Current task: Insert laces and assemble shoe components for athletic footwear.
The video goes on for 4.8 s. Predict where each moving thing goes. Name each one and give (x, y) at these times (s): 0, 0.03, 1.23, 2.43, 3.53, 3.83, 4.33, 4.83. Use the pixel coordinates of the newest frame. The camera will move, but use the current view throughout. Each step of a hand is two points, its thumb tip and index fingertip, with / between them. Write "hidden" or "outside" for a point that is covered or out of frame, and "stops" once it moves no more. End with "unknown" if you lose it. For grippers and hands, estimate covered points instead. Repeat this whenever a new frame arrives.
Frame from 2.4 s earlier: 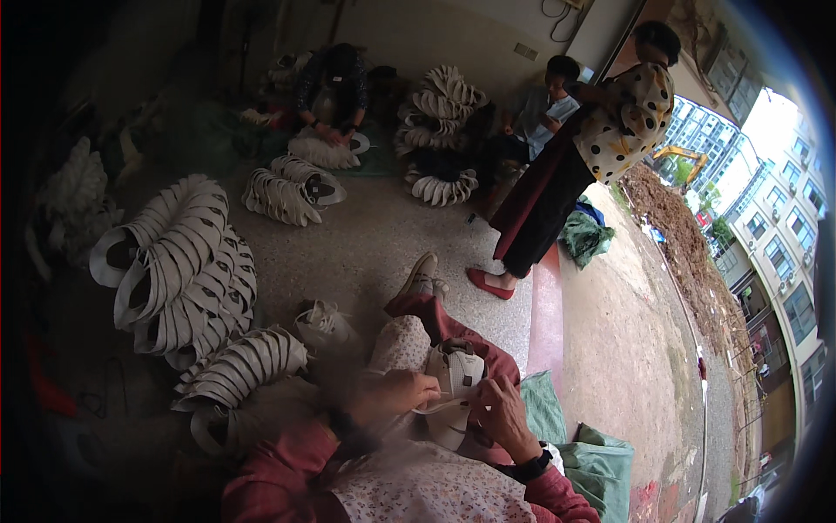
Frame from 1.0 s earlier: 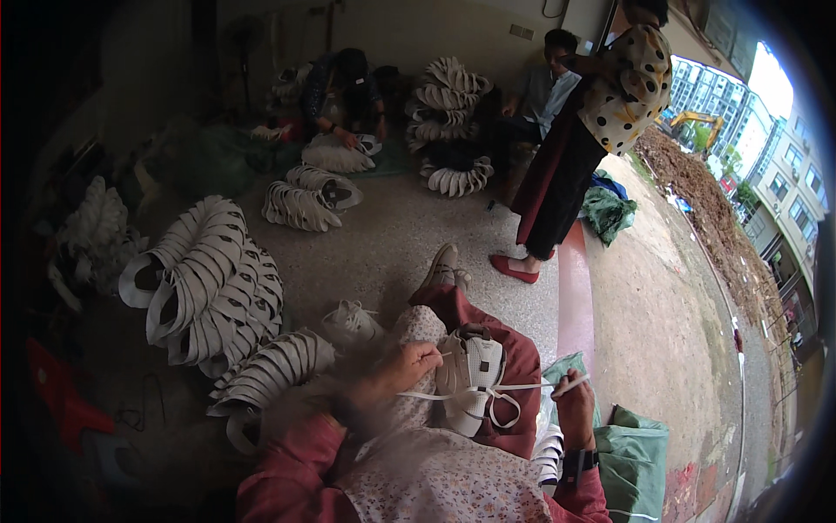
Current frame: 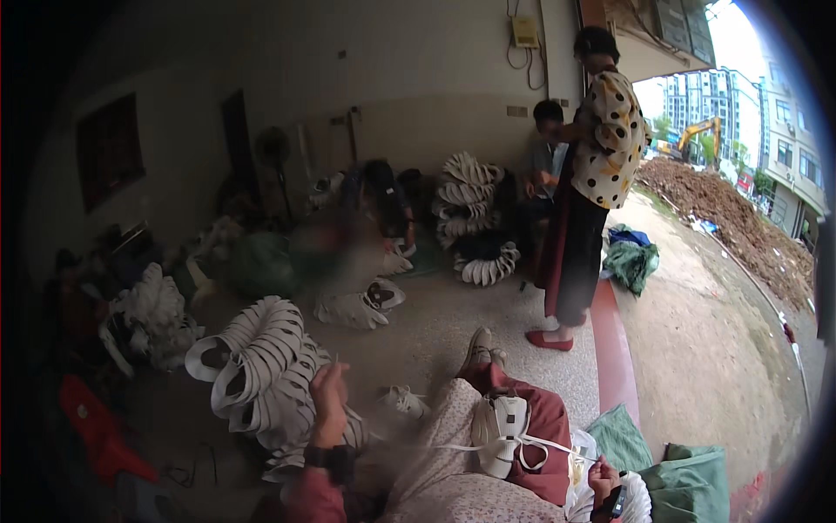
white flat shoelace: (520, 441) (519, 440) (514, 437) (519, 436) (531, 448) (559, 442) (525, 451) (524, 450)
left hand: (335, 364)/(343, 369) (337, 363)/(345, 368) (463, 413)/(461, 419) (483, 433)/(476, 436) (501, 434)/(498, 430) (493, 434)/(496, 428) (497, 433)/(495, 430) (491, 436)/(488, 430)
right hand: (604, 457)/(603, 456) (600, 458)/(597, 456) (538, 433)/(549, 413) (690, 440)/(688, 424) (537, 419)/(538, 413) (504, 436)/(503, 427) (498, 429)/(500, 425) (504, 436)/(500, 429)

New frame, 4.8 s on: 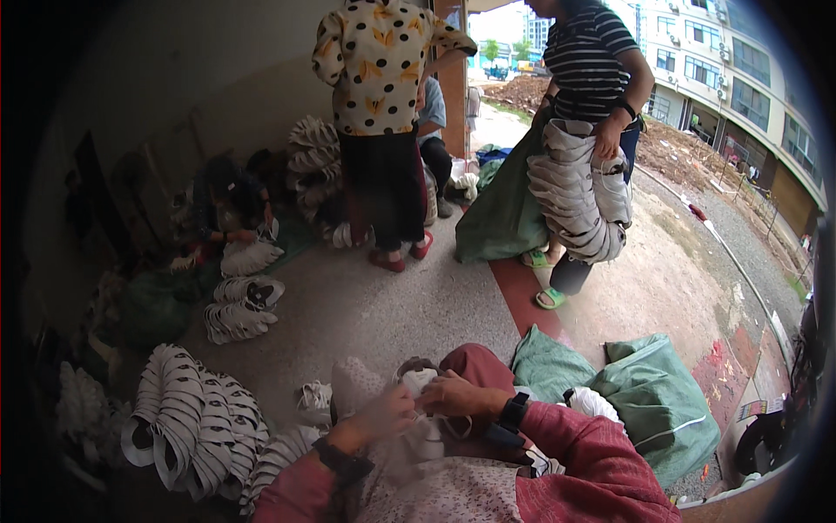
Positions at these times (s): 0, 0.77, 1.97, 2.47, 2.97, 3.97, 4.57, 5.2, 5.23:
white flat shoelace: (452, 421) (427, 419) (440, 412) (440, 410) (422, 412) (431, 412) (425, 396) (444, 372) (445, 371)
left hand: (411, 420)/(406, 415) (409, 421)/(406, 412) (417, 416)/(414, 405) (432, 414)/(423, 409) (249, 381)/(260, 389) (409, 396)/(415, 409) (435, 432)/(423, 381) (424, 426)/(418, 388) (421, 426)/(417, 390)
right hand: (427, 412)/(419, 407) (427, 410)/(417, 405) (483, 385)/(484, 375) (488, 412)/(484, 416) (582, 363)/(574, 361) (420, 394)/(415, 390) (453, 285)/(454, 301) (483, 176)/(469, 182) (484, 173)/(469, 178)

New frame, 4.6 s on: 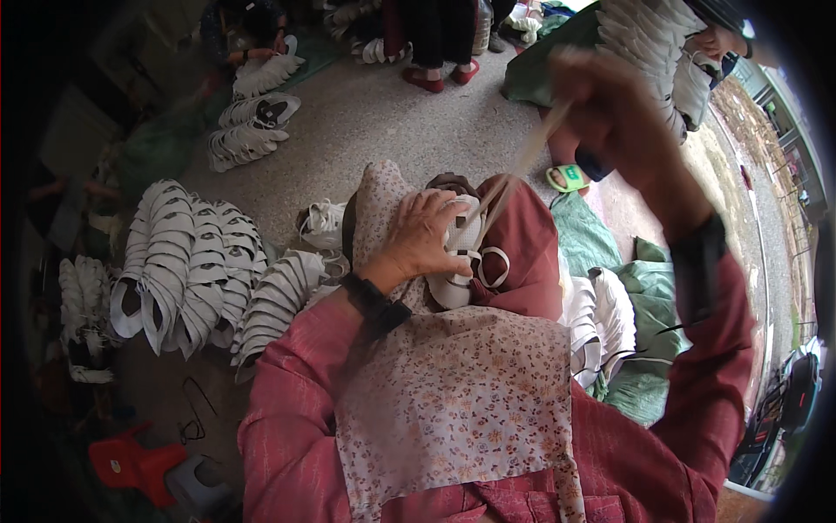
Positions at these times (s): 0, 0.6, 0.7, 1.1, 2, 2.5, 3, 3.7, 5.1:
white flat shoelace: (491, 216) (531, 185) (532, 185) (542, 211) (525, 230) (474, 236) (467, 237) (473, 236) (465, 237)
left hand: (465, 273)/(463, 205) (454, 263)/(456, 211) (451, 262)/(456, 213) (445, 256)/(447, 250) (435, 252)/(440, 245) (448, 264)/(447, 252) (435, 255)/(437, 244) (446, 279)/(459, 268) (441, 264)/(436, 264)

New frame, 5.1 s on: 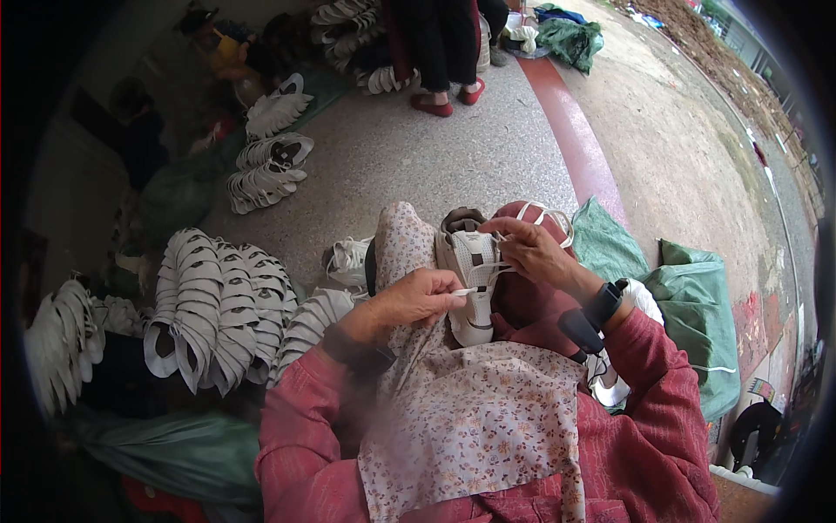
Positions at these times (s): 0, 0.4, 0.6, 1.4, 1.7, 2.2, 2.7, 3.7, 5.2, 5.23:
white flat shoelace: (483, 275) (470, 283) (474, 268) (495, 260) (499, 260) (494, 257) (498, 256) (497, 257) (470, 272) (470, 270)
left hand: (462, 304)/(457, 304) (453, 285)/(458, 277) (455, 269)/(469, 260) (446, 295)/(452, 283) (454, 297)/(454, 288) (464, 293)/(463, 289) (459, 299)/(460, 295) (465, 296)/(466, 295) (450, 346)/(487, 318) (449, 346)/(486, 319)
right hand: (499, 243)/(482, 238) (484, 275)/(490, 267) (482, 279)/(491, 267) (504, 204)/(511, 199) (517, 255)/(517, 252) (508, 247)/(510, 243) (508, 249)/(512, 243) (505, 249)/(509, 241) (470, 245)/(464, 240) (472, 240)/(466, 236)

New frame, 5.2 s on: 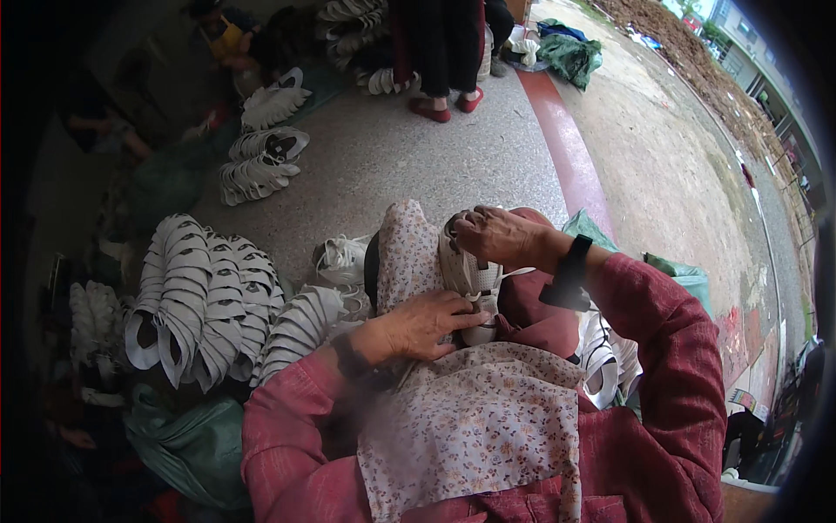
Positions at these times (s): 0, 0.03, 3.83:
white flat shoelace: (475, 272) (476, 270) (544, 242)
left hand: (451, 345)/(491, 317) (451, 345)/(490, 318) (495, 225)/(489, 253)
right hand: (477, 245)/(472, 240) (479, 241)/(473, 236) (639, 164)/(598, 188)

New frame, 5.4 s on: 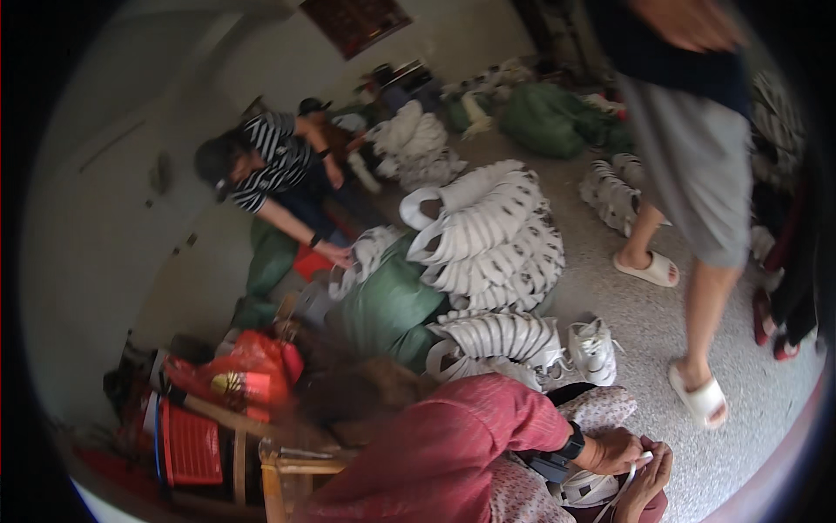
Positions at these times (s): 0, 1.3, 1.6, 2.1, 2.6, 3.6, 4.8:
white sneaker upper: (594, 486) (610, 478) (605, 477) (623, 453) (620, 442) (611, 453) (621, 450)
white flat shoelace: (630, 475) (638, 469) (637, 471) (611, 461) stops
left hand: (644, 460)/(627, 458) (657, 442)/(660, 438) (655, 439)/(658, 433) (615, 429)/(623, 406) (243, 320)/(236, 317) (51, 353)/(43, 341) (187, 443)/(187, 440)
right hand: (661, 446)/(649, 445) (664, 423)/(655, 422) (667, 421)/(660, 415) (655, 429)/(654, 416) (660, 406)/(657, 412) (665, 413)/(659, 410) (672, 416)/(666, 411)

